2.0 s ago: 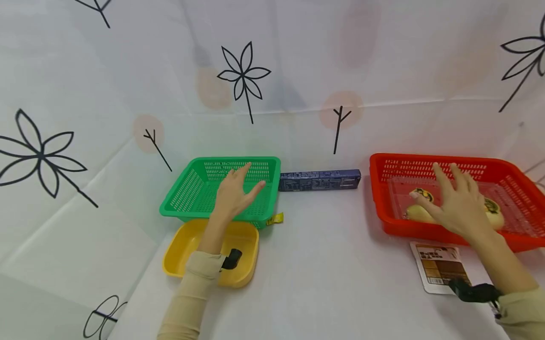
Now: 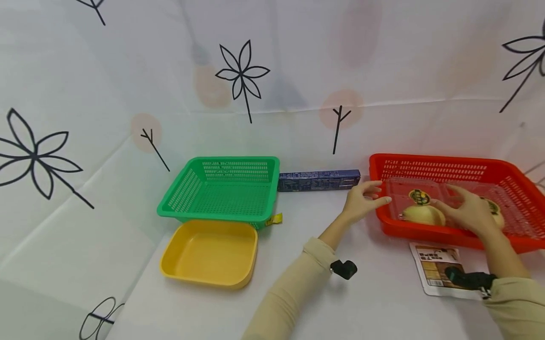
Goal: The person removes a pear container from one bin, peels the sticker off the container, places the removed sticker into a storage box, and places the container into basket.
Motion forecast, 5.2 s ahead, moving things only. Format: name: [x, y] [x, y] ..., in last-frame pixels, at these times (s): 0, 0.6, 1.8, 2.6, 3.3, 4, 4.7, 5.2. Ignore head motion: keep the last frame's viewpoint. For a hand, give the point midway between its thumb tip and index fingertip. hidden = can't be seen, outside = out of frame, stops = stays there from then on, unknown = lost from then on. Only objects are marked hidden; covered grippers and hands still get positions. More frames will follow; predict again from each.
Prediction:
clear plastic container with a pear: [417, 202] [417, 202] [417, 202] [421, 197] [425, 190] [409, 195] [377, 203] [353, 208]
round yellow and black sticker: [419, 196] [419, 196] [418, 196] [423, 187] [429, 177] [411, 181] [378, 191] [354, 197]
left hand: [395, 191] [418, 193] [427, 200] [423, 196] [423, 195] [396, 200] [360, 211] [337, 218]
right hand: [450, 194] [446, 195] [448, 197] [455, 192] [468, 185] [453, 190] [419, 201] [392, 209]

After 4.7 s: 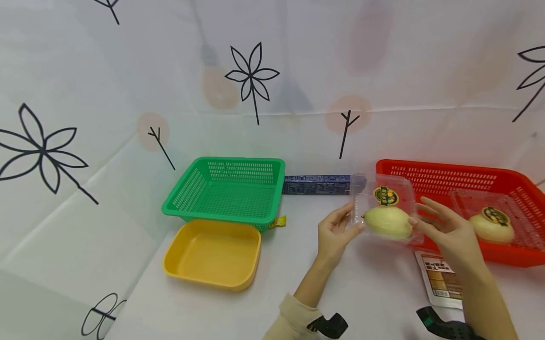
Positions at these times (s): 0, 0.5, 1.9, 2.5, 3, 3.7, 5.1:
clear plastic container with a pear: [385, 209] [360, 213] [328, 238] [326, 247] stops
round yellow and black sticker: [386, 196] [361, 202] [329, 228] [327, 237] stops
left hand: [366, 216] [342, 223] [313, 246] [313, 252] [316, 250] [331, 237] [334, 238]
right hand: [427, 209] [399, 215] [361, 243] [359, 250] [359, 253] stops

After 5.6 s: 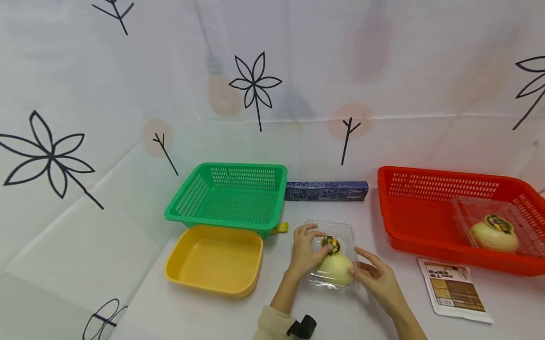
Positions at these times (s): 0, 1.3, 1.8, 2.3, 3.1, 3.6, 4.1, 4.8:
right hand: [361, 260] [359, 244] stops

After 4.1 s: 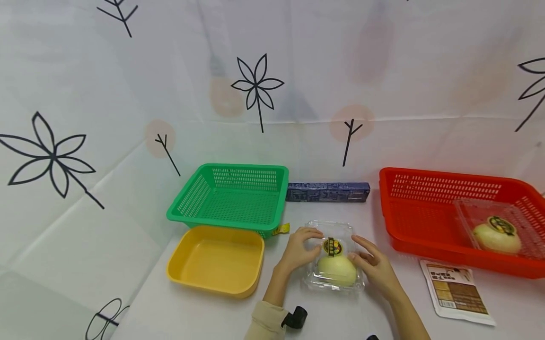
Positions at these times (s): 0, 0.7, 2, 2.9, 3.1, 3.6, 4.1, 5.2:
left hand: [329, 243] [333, 241] [345, 242] [342, 249] [335, 232] [322, 228] [317, 231] [326, 244]
right hand: [360, 247] [360, 248] [360, 248] [361, 247] [361, 254] [371, 262] [381, 257] [383, 256]

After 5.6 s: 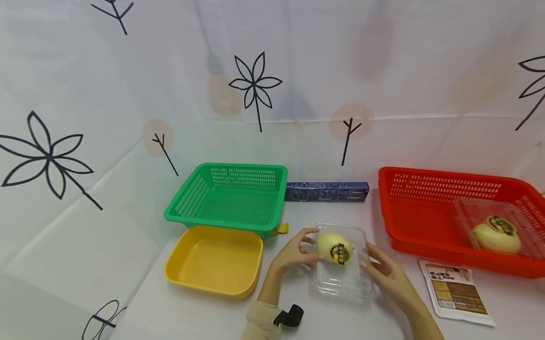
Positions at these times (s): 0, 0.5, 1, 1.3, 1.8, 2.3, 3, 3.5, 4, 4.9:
left hand: [329, 244] [338, 244] [341, 249] [340, 250] [340, 252] [346, 257] [348, 252] stops
right hand: [374, 256] [366, 260] stops

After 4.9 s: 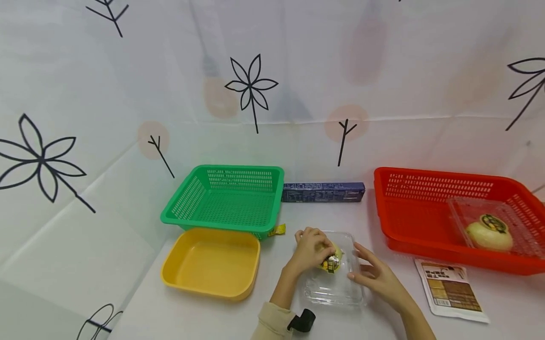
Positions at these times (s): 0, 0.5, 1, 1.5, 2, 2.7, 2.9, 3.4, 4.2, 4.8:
right hand: [360, 261] [356, 249] stops

